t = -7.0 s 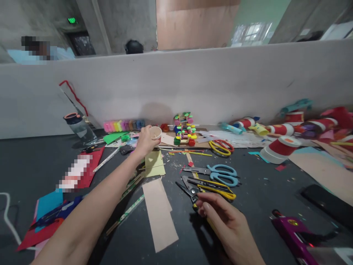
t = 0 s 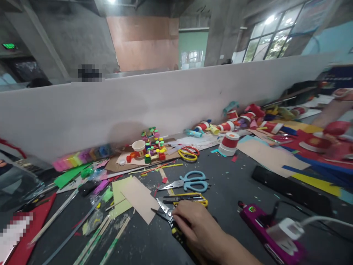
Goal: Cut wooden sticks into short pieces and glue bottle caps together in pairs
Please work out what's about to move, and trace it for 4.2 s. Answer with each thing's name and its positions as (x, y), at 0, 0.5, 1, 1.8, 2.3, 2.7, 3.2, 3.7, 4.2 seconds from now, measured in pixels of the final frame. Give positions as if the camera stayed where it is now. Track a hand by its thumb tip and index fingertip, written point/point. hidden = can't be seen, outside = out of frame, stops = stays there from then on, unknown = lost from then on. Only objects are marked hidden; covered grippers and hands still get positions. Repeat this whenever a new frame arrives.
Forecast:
red and white paper cup: (139, 149) (139, 149) (139, 149) (149, 168) (166, 238) (145, 263) (151, 239) (165, 207) (139, 186)
bunch of short wooden stick pieces: hidden hidden hidden (150, 168) (143, 198) (136, 229) outside outside outside
right hand: (175, 213)/(174, 221) (171, 213)/(173, 214) (174, 214)/(173, 222) (178, 202)/(171, 190) (158, 243)/(160, 214) outside/(138, 232) (146, 238)/(150, 213) (165, 200)/(165, 190) (168, 202)/(169, 191)

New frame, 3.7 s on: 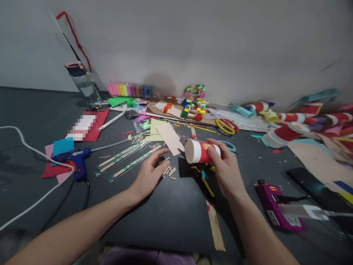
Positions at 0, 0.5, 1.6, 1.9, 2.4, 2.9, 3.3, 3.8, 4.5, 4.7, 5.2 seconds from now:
red and white paper cup: (202, 152) (185, 127) (173, 116) stops
black and yellow snips: (201, 174) (201, 174) (201, 174) (197, 163) (198, 163) (191, 161) (183, 161) stops
left hand: (171, 161)/(171, 150) (187, 134)/(188, 115) (177, 175)/(172, 170) (165, 157)/(166, 159) (168, 155)/(168, 158) (173, 153)/(171, 161) (170, 159)/(174, 166) (173, 161)/(173, 168) stops
right hand: (205, 146)/(202, 142) (208, 148)/(207, 144) (209, 167)/(214, 167) (199, 170)/(208, 167) (201, 174)/(202, 160) (197, 180)/(191, 156) (196, 188)/(188, 163) (198, 188)/(190, 165) (196, 186)/(188, 169) (193, 184)/(186, 166) (196, 185)/(189, 170)

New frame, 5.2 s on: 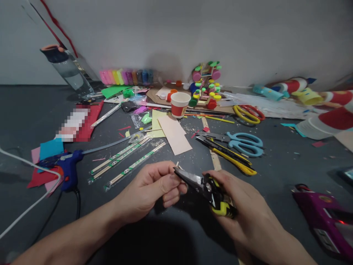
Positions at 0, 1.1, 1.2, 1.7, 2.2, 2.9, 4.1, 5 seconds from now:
black and yellow snips: (213, 194) (214, 197) (214, 195) (218, 183) (211, 191) (212, 193) (214, 197) (215, 196)
short wooden sticks: (176, 172) (177, 175) (176, 174) (180, 172) (178, 178) (179, 179) (178, 178) (177, 176)
left hand: (185, 174)/(181, 185) (183, 175)/(180, 188) (184, 175)/(180, 189) (183, 170)/(178, 172) (180, 173)/(179, 172) (184, 177)/(182, 183) (184, 175)/(181, 188) (183, 173)/(181, 188)
right hand: (215, 198)/(205, 178) (216, 201)/(205, 179) (217, 200)/(206, 181) (213, 187)/(209, 167) (211, 191)/(203, 170) (212, 196)/(203, 175) (214, 199)/(204, 182) (214, 198)/(204, 182)

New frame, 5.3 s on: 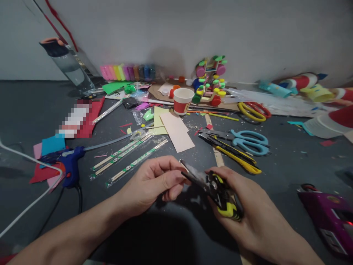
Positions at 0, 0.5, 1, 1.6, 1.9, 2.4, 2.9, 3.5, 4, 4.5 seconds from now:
black and yellow snips: (220, 193) (221, 186) (226, 166) (222, 166) (221, 166) (208, 175) (210, 180) (213, 187) (216, 188) (218, 187)
left hand: (187, 171)/(183, 181) (185, 163)/(181, 172) (177, 163)/(174, 164) (179, 164)/(177, 166) (180, 163)/(179, 166) (199, 162)/(189, 174) (191, 163)/(184, 167) (189, 168)/(192, 173) (191, 168)/(186, 174) (193, 169)/(188, 174)
right hand: (214, 195)/(206, 176) (219, 188)/(214, 171) (217, 170)/(221, 152) (215, 171)/(217, 153) (214, 172)/(216, 152) (207, 181)/(203, 165) (209, 186)/(203, 169) (210, 194)/(202, 172) (214, 193)/(206, 174) (215, 192)/(208, 173)

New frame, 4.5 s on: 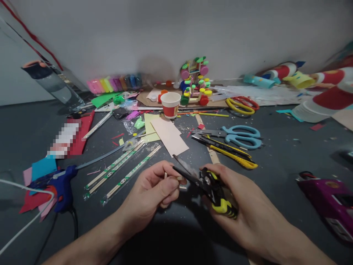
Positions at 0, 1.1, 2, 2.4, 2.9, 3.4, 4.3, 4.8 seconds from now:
black and yellow snips: (213, 190) (212, 193) (218, 182) (216, 191) (212, 194) (212, 193) (212, 192) (223, 175)
short wooden sticks: (166, 176) (162, 174) (168, 172) (165, 181) (164, 182) (161, 185) (158, 185) (169, 164)
left hand: (181, 177)/(178, 181) (178, 174)/(175, 181) (177, 172)/(183, 173) (175, 176)/(181, 186) (173, 177)/(181, 189) (172, 178)/(177, 188) (171, 175)/(174, 185) (173, 162)/(173, 165)
right hand: (211, 196)/(201, 177) (213, 199)/(200, 181) (212, 185)/(205, 169) (214, 193)/(203, 176) (212, 197)/(201, 179) (212, 196)/(201, 182) (215, 195)/(205, 185) (213, 179)/(209, 163)

